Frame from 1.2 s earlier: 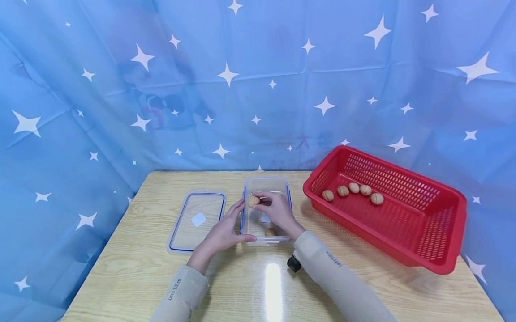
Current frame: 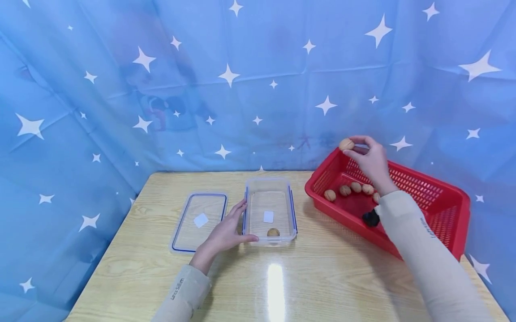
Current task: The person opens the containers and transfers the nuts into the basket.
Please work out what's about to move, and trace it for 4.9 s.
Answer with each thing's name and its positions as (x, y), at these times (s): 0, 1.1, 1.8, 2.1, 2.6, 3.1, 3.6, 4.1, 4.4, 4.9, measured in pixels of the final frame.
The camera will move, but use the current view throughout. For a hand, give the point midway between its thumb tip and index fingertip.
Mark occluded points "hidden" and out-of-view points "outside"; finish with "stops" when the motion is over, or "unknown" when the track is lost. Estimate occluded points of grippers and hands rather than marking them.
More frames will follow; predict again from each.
light brown walnut: (346, 145) (357, 196) stops
light brown walnut: (273, 233) (273, 233) (273, 233) (273, 233) (273, 233) (273, 233) (263, 233) (258, 226) (260, 220) (259, 220)
right hand: (353, 144) (364, 196) (363, 190) (355, 180) (324, 175) (277, 222) (267, 234) (262, 226) (262, 220) (263, 217)

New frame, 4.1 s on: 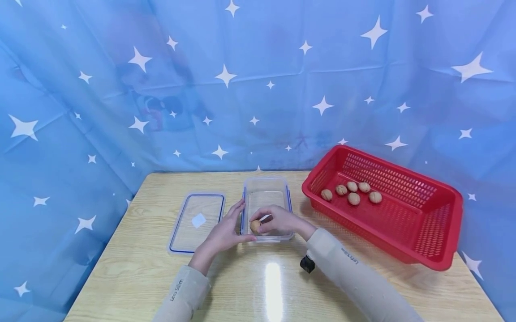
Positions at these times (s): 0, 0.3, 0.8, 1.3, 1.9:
light brown walnut: (256, 226) (258, 220) (257, 220) (277, 184) hidden
right hand: (260, 226) (259, 220) (261, 217) (284, 182) unknown

